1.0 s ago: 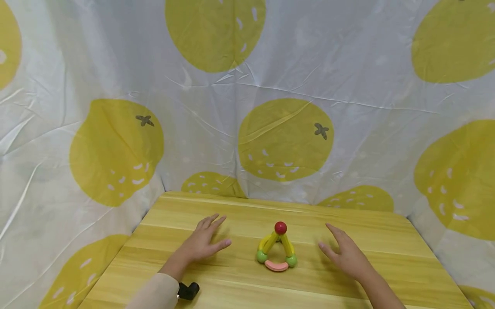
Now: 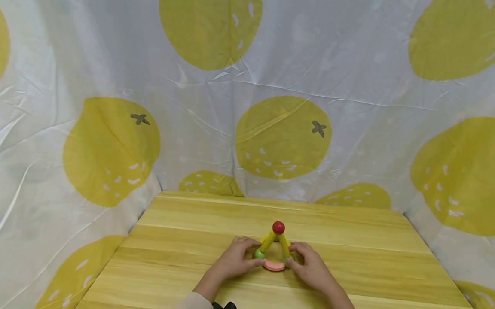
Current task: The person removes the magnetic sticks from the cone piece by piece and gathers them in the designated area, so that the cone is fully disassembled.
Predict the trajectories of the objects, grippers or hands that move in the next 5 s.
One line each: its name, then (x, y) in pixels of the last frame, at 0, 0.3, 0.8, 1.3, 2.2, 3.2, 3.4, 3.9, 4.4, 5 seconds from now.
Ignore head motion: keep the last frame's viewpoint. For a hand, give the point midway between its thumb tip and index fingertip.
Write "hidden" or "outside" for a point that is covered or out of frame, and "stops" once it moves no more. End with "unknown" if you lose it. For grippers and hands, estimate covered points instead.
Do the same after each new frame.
red magnetic ball: (278, 227) (278, 233) (277, 240) (276, 245) (272, 250) (271, 252) (271, 252) (268, 249) (250, 234) (233, 235)
straight yellow magnetic stick: (285, 245) (281, 252) (278, 261) (271, 266) hidden hidden hidden hidden (263, 266) (263, 265)
green magnetic ball: (289, 261) (284, 273) (278, 282) (266, 286) (258, 289) (255, 288) stops
green magnetic ball: (280, 242) (282, 246) (286, 252) (289, 267) hidden hidden hidden hidden hidden hidden
curved pink magnetic stick: (274, 267) (268, 272) (263, 276) (256, 273) hidden hidden hidden hidden (250, 268) (250, 267)
curved yellow magnetic stick: (290, 256) (290, 262) (288, 272) (280, 285) (272, 292) stops
left hand: (259, 255) (260, 255) (257, 257) (258, 254) (273, 251) (273, 255) (273, 255) (269, 253) (251, 237) (231, 236)
right hand: (280, 256) (275, 266) (281, 259) (270, 262) (257, 262) stops

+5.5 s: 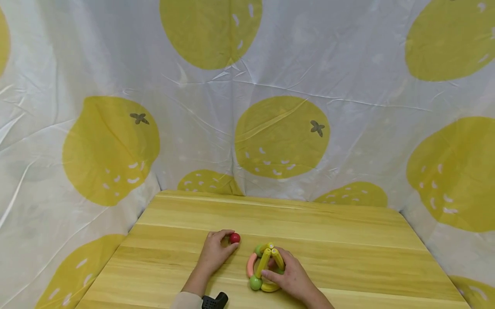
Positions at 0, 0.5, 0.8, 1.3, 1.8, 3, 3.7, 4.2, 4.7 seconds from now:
straight yellow magnetic stick: (263, 263) (263, 263) (263, 263) (263, 263) (264, 263) (271, 260) (272, 258) (268, 256) (267, 255)
straight yellow magnetic stick: (267, 246) (267, 247) (267, 247) (267, 247) (268, 247) (275, 244) (281, 242) stops
straight yellow magnetic stick: (278, 258) (278, 259) (278, 259) (279, 260) (279, 260) (287, 257) (293, 253) stops
green magnetic ball: (259, 251) (259, 250) (259, 250) (260, 251) (262, 251) hidden (275, 244) stops
green magnetic ball: (255, 282) (255, 283) (255, 284) (255, 282) (255, 282) (262, 279) (270, 276) stops
curved yellow magnetic stick: (270, 288) (270, 288) (270, 288) (270, 288) (271, 288) (281, 284) (286, 279) stops
left hand: (232, 239) (232, 238) (232, 239) (232, 238) (232, 239) (264, 250) (270, 267) (265, 266) (263, 263)
right hand: (259, 264) (259, 264) (259, 264) (261, 262) (264, 260) (276, 266) (281, 261) stops

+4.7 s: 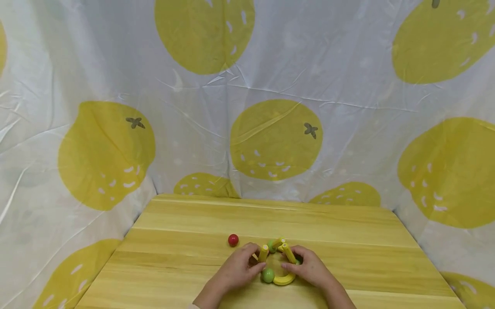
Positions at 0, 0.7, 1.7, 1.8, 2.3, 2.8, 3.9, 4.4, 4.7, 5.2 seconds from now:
straight yellow magnetic stick: (263, 256) (232, 249) (231, 253) stops
straight yellow magnetic stick: (278, 243) (276, 243) (279, 243) (279, 243) (277, 254) (275, 259) (249, 263) (228, 264) stops
green magnetic ball: (272, 245) (271, 246) (272, 245) (271, 246) (267, 260) hidden (268, 280) stops
green magnetic ball: (268, 276) (268, 276) (270, 276) (272, 277) (281, 291) (285, 300) (297, 302) stops
curved pink magnetic stick: hidden (262, 260) (264, 260) (264, 260) (266, 278) (268, 293) (276, 300) stops
curved yellow magnetic stick: (285, 280) (285, 280) (288, 279) (289, 279) (295, 285) (297, 290) (303, 289) stops
curved yellow magnetic stick: hidden hidden hidden hidden (281, 258) hidden (275, 268) stops
left hand: (260, 264) (224, 253) (222, 255) (221, 254) (244, 243) (269, 267) (240, 267) (216, 268) (216, 266) (214, 264)

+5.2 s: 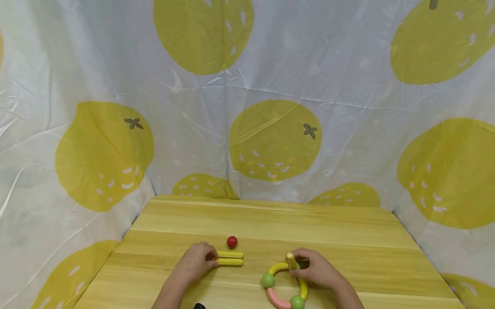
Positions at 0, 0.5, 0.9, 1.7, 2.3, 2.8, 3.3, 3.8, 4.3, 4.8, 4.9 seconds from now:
straight yellow magnetic stick: (292, 261) (286, 266) (275, 268) (272, 270) (272, 269) (271, 270) (272, 270) (266, 267) (236, 262) (225, 273) (225, 271)
green magnetic ball: (297, 302) (291, 302) (282, 302) (281, 301) (282, 300) (282, 300) (282, 300) (285, 299) stops
curved pink magnetic stick: (276, 300) (271, 299) (265, 300) (263, 297) (264, 296) (264, 296) (265, 296) stops
curved yellow magnetic stick: (303, 289) (299, 290) (293, 292) (292, 290) (293, 290) stops
left hand: (213, 265) (236, 257) (265, 272) (264, 273) (263, 273) (262, 273) (261, 274) (253, 267) (223, 262) (209, 275) (208, 275)

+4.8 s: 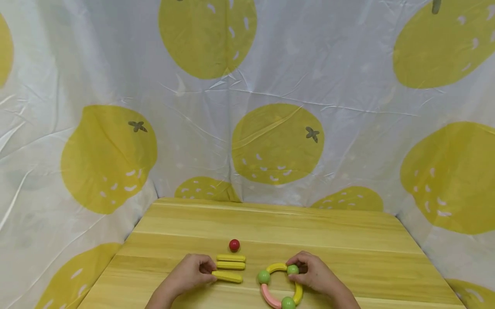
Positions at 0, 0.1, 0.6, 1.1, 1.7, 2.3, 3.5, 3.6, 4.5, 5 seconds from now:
green magnetic ball: (264, 277) (264, 277) (263, 277) (263, 276) (265, 284) (265, 284) (219, 239) (218, 241) (220, 245) (221, 244)
left hand: (211, 278) (210, 279) (211, 277) (217, 271) (266, 285) (265, 286) (215, 240) (214, 241) stops

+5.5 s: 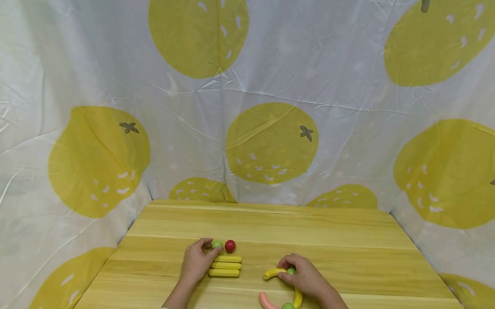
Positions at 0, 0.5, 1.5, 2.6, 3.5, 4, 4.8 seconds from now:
green magnetic ball: (288, 306) (282, 306) (259, 271) (257, 274) (262, 274) (265, 276) (271, 276)
green magnetic ball: (291, 272) (293, 274) (288, 289) (286, 293) (287, 298) (286, 301) hidden
curved pink magnetic stick: (265, 302) (263, 298) (267, 258) (265, 259) (273, 262) (279, 265) (284, 273)
curved yellow magnetic stick: (299, 299) (296, 299) (274, 291) (274, 295) (274, 299) (273, 301) (267, 292)
curved yellow magnetic stick: (275, 272) (277, 270) (291, 270) (288, 273) (318, 262) stops
left hand: (212, 244) (220, 242) (266, 294) (286, 294) (285, 302) (285, 303) (275, 289)
right hand: (271, 274) (275, 275) (285, 271) (285, 277) (313, 264) (312, 261) (274, 278)

